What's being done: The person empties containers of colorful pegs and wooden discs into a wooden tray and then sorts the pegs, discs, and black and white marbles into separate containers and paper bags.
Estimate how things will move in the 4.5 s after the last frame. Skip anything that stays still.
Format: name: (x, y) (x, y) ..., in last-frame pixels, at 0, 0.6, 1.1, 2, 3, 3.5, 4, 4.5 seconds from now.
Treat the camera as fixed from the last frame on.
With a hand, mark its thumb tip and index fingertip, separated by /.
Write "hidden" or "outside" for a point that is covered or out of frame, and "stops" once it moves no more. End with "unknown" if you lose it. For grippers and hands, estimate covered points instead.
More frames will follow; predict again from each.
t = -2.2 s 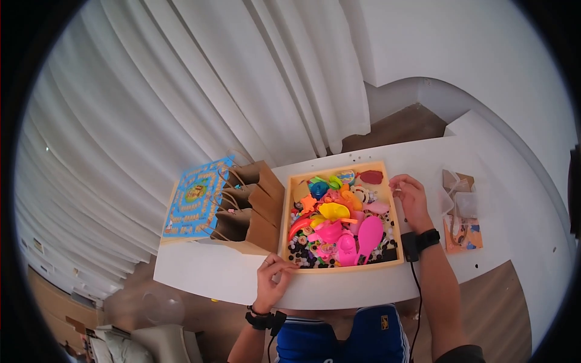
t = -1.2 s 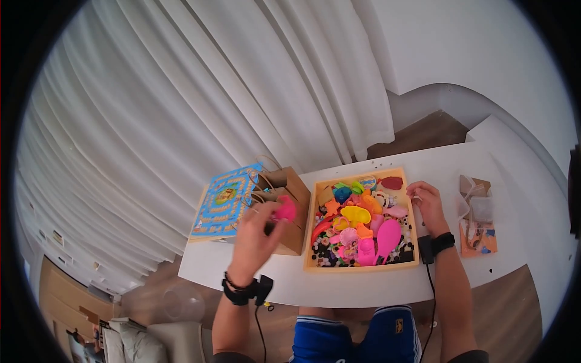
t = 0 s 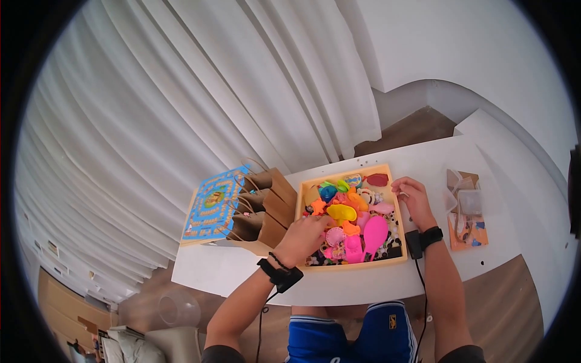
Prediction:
small pink toy: hidden hidden hidden (338, 235) (338, 235) (338, 235) (338, 244) (307, 225)
left hand: (324, 235)/(327, 226) (252, 221)/(256, 211) (330, 235)/(330, 223) (260, 217)/(259, 214) (301, 217)/(299, 212) (268, 223)/(267, 216) (341, 255)/(338, 238) (306, 232)/(304, 225)

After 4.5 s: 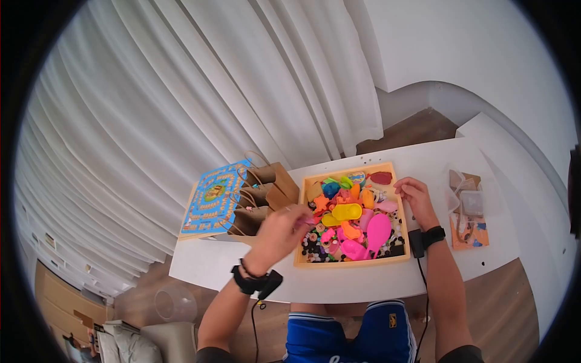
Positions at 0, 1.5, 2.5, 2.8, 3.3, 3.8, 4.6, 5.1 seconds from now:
small bright pink toy figure: (328, 235) (261, 202) hidden hidden hidden hidden hidden hidden
small pink round toy: hidden (333, 247) (333, 247) (333, 247) (334, 250) (298, 207) hidden hidden
left hand: (310, 228)/(309, 220) (261, 210)/(261, 196) (316, 217)/(317, 229) (308, 217)/(307, 229) (305, 215)/(305, 227) stops
right hand: (404, 186)/(396, 187) (403, 186)/(396, 188) (402, 187)/(395, 188) (402, 187)/(396, 187) (329, 254)/(323, 248) (285, 215)/(284, 208) (339, 258)/(328, 248) (336, 259)/(333, 252)

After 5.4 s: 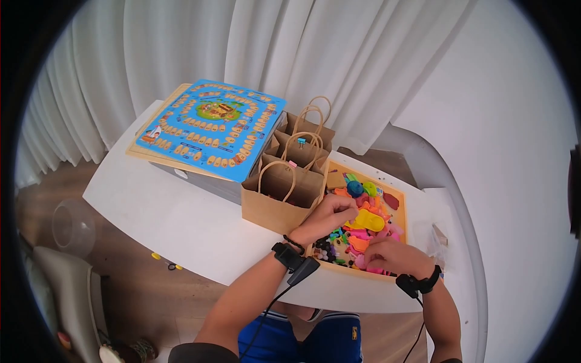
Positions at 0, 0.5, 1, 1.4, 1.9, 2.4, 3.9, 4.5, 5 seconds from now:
pink plastic scoop: (373, 265) (389, 192) hidden hidden hidden hidden hidden hidden hidden
pink plastic sand mold: (366, 244) (366, 244) (366, 244) (366, 244) (361, 245) (357, 238) (380, 206) hidden hidden
flat orange plastic toy: (359, 243) (359, 243) (359, 243) (359, 243) (339, 237) stops
right hand: (371, 268)/(367, 261) (405, 183)/(404, 182) (368, 195)/(367, 190) (366, 253)/(367, 238) (364, 251)/(363, 239) (356, 250)/(361, 231) (385, 217)/(389, 213) (365, 205)/(364, 200) (376, 255)/(373, 246)

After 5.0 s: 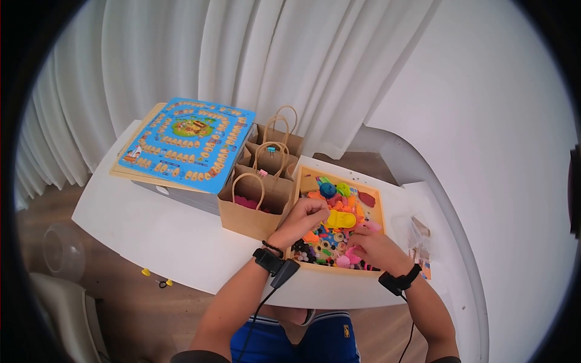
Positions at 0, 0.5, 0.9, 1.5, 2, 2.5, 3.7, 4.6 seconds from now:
pink scalloped round toy: (353, 254) (303, 182) hidden hidden hidden hidden hidden hidden
light pink round toy with handle: (342, 261) (342, 261) (342, 261) (342, 262) (328, 192) hidden hidden hidden
light pink plastic cup: (359, 233) (359, 233) (359, 233) (359, 233) (365, 230) (371, 227) (268, 198) hidden
right hand: (355, 252)/(351, 243) (314, 184)/(317, 181) (345, 249)/(343, 241) (341, 266)/(339, 252) (331, 196)/(329, 187) (362, 229)/(362, 216) (296, 180)/(293, 177) (376, 255)/(373, 236)

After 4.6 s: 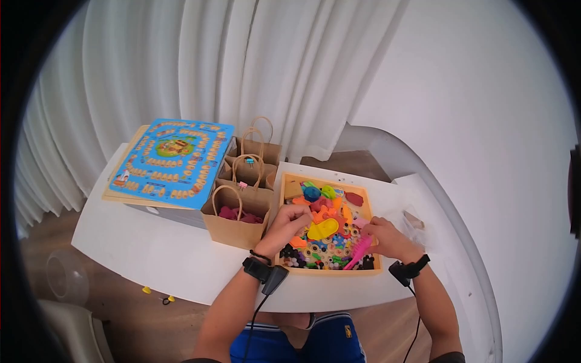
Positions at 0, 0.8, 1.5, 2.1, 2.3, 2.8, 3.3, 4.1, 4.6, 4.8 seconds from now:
pink hairbrush: (362, 247) (248, 198) (253, 211) stops
pale pink oval toy: (361, 222) (361, 223) (360, 224) (260, 191) hidden hidden hidden hidden hidden hidden
yellow plastic sand mold: (323, 229) (323, 229) (323, 229) (323, 229) (323, 229) (328, 239) (331, 250) stops
right hand: (367, 254)/(362, 235) (286, 179)/(283, 167) (362, 231)/(359, 220) (271, 191)/(270, 186) (310, 187)/(307, 180) (343, 229)/(344, 223) (358, 227)/(357, 223) (347, 232)/(345, 219) (348, 221)/(336, 203) (348, 225)/(340, 206)

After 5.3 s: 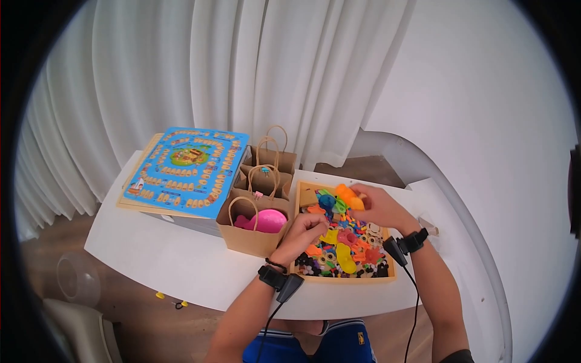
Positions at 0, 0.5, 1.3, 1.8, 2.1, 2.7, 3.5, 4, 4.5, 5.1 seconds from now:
orange toy carrots: (350, 197) (276, 175) hidden hidden hidden hidden hidden hidden hidden hidden
flat orange plastic toy: (313, 250) (313, 250) (313, 250) (313, 250) (313, 250) (313, 250) (313, 250) (312, 260) (312, 263) (274, 145)
left hand: (328, 226)/(324, 233) (327, 225)/(326, 232) (327, 227)/(323, 235) (327, 223)/(320, 234) (336, 229)/(332, 232) (324, 231)/(326, 220) (325, 219)/(325, 213) (321, 256)/(325, 251) (319, 261)/(323, 256) (283, 143)/(291, 133)
right hand: (352, 214)/(347, 194) (291, 184)/(286, 168) (399, 210)/(395, 210) (405, 217)/(402, 219) (402, 219)/(400, 221) (401, 221)/(399, 221) unknown

